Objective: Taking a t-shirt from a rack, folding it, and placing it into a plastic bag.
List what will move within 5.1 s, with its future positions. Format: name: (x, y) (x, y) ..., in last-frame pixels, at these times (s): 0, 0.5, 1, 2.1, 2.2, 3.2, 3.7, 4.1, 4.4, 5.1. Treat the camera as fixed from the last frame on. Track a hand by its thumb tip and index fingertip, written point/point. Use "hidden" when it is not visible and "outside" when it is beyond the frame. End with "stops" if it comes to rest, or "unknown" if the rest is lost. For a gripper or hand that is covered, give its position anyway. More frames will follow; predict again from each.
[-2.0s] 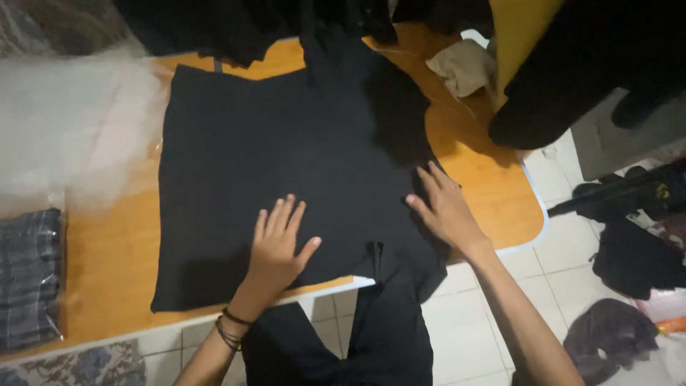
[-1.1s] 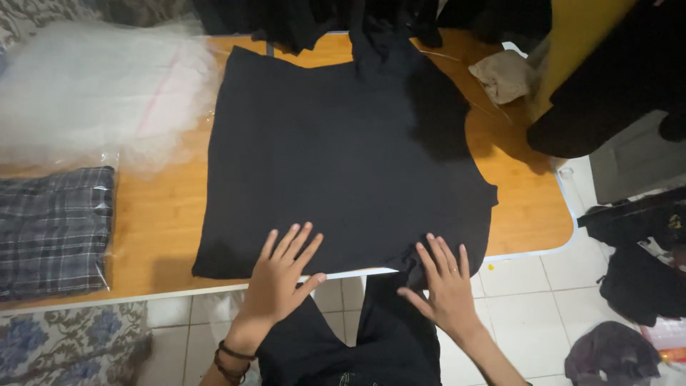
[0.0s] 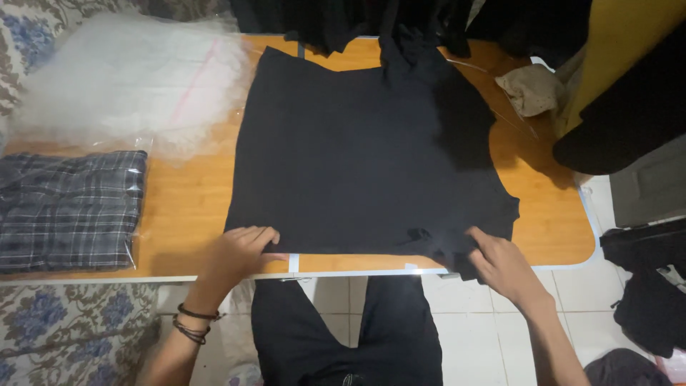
black printed t-shirt: (368, 163) (368, 160) (369, 140) (368, 138) (366, 136) (363, 152) stops
left hand: (282, 251)/(272, 240) (228, 245)/(243, 229) (236, 180)/(237, 180) (246, 190)/(233, 167) (243, 194)/(232, 174) (231, 216)/(221, 196) (241, 183)/(236, 177) (245, 182)/(240, 164) (267, 182)/(259, 167) (317, 193)/(315, 169)
right hand: (470, 251)/(471, 234) (487, 245)/(480, 224) (477, 172)/(473, 157) (496, 212)/(505, 194) (495, 218)/(498, 197) (498, 219)/(509, 206) (446, 184)/(462, 164) (447, 185)/(466, 164) (444, 176)/(475, 149) (450, 187)/(462, 168)

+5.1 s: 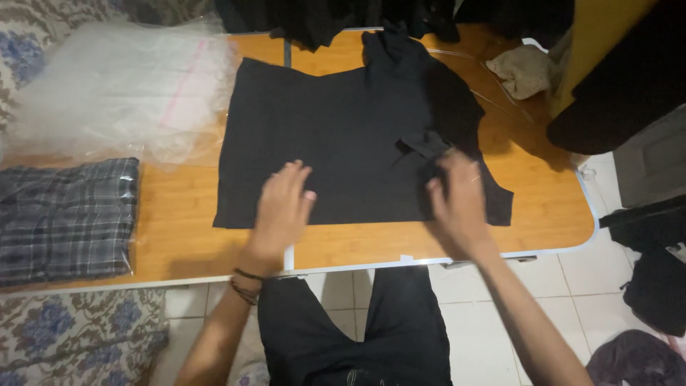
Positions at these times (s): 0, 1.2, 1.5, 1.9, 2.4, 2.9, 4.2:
left hand: (307, 192)/(303, 167) (420, 156)/(418, 136) (421, 134)/(418, 127) (406, 118)/(405, 106) (406, 130)/(403, 121) (394, 124)/(390, 124) (419, 203)/(413, 188)
right hand: (439, 177)/(450, 157) (451, 181)/(478, 150) (455, 153)/(459, 135) (456, 126)/(466, 114) (455, 124)/(462, 109) (449, 119)/(449, 102) (489, 184)/(484, 177)

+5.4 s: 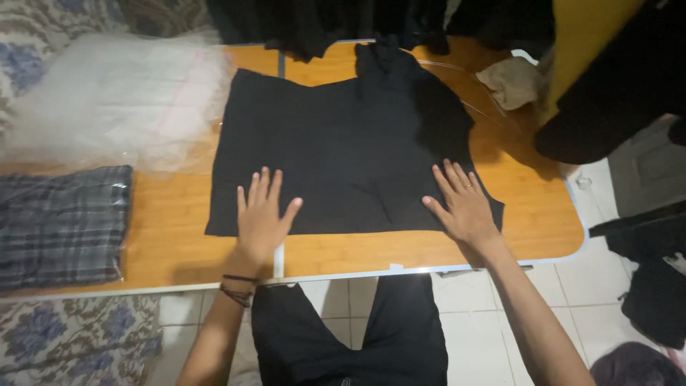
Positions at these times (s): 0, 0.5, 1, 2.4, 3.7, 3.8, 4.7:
black printed t-shirt: (352, 155) (352, 155) (348, 156) (342, 187) (344, 202) (345, 205) (355, 210)
left hand: (302, 201)/(277, 171) (253, 212)/(227, 186) (215, 235)/(223, 221) (250, 118)/(251, 107) (231, 140)/(222, 135) (234, 171)/(226, 162) (247, 146)/(235, 155)
right hand: (425, 200)/(437, 167) (428, 209)/(440, 171) (451, 232)/(452, 222) (418, 106)/(427, 91) (475, 99)/(475, 85) (478, 140)/(478, 126) (433, 177)/(436, 172)

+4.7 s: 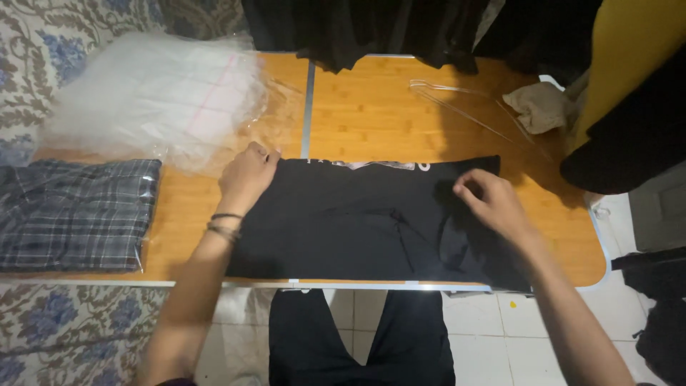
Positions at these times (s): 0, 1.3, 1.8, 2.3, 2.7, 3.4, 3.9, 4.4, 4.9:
left hand: (276, 152)/(263, 160) (352, 188)/(338, 160) (300, 180)/(281, 154) (365, 184)/(360, 159) (367, 189)/(358, 160) (375, 194)/(378, 173) (425, 239)/(432, 201) (423, 246)/(426, 221) (425, 243)/(417, 231)
right hand: (456, 196)/(459, 191) (417, 192)/(420, 167) (434, 182)/(444, 161) (374, 187)/(376, 161) (430, 182)/(432, 158) (479, 187)/(485, 169) (466, 275)/(468, 247) (478, 274)/(470, 262) (491, 271)/(486, 262)

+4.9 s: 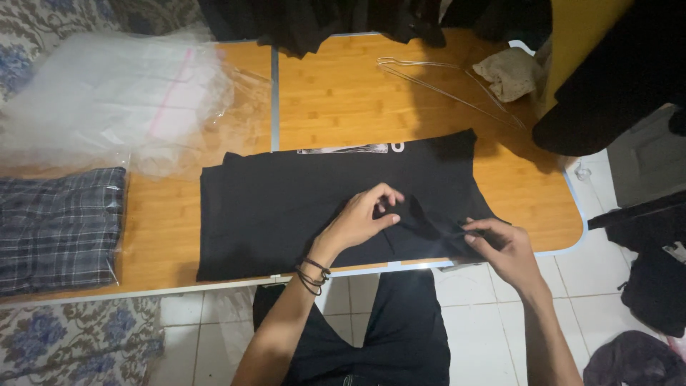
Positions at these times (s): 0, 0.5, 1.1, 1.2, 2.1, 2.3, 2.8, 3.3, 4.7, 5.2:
black printed t-shirt: (346, 210) (347, 212) (344, 212) (345, 211) (346, 209) (346, 209) (347, 212) (348, 209) (374, 203) (370, 205)
left hand: (400, 218)/(392, 207) (404, 223)/(404, 197) (393, 222)/(385, 208) (386, 209)/(382, 190) (401, 216)/(395, 186) (373, 223)/(365, 192) (225, 246)/(187, 234) (232, 220)/(198, 218) (303, 216)/(279, 194) (253, 226)/(244, 200)
right hand: (468, 239)/(463, 231) (464, 243)/(456, 238) (466, 212)/(462, 203) (463, 202)/(461, 192) (410, 214)/(419, 185) (412, 214)/(422, 186) (320, 233)/(323, 206) (249, 194)/(256, 175) (300, 184)/(276, 188) (276, 197)/(290, 174)

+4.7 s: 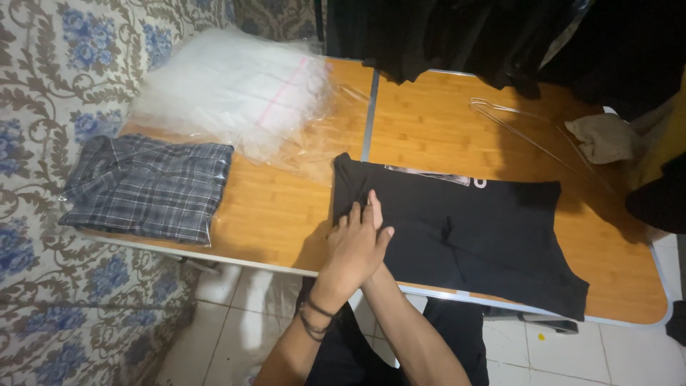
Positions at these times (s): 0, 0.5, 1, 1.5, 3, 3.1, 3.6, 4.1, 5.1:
black printed t-shirt: (452, 234) (451, 236) (454, 235) (453, 232) (482, 238) (489, 240) (514, 244) stops
left hand: (390, 230)/(369, 205) (345, 228)/(338, 203) (351, 238)/(351, 216) (352, 163)/(352, 157) (396, 165)/(400, 159) (421, 164)/(423, 154) (531, 176)/(527, 171) (572, 191)/(567, 183) (510, 170)/(503, 165)
right hand: (379, 199)/(357, 198) (359, 207)/(372, 188) (372, 219)/(386, 194) (323, 258)/(339, 234) (402, 261)/(391, 259) (427, 262)/(418, 262) (530, 284)/(539, 275) (569, 292)/(574, 289) (582, 287)/(595, 292)

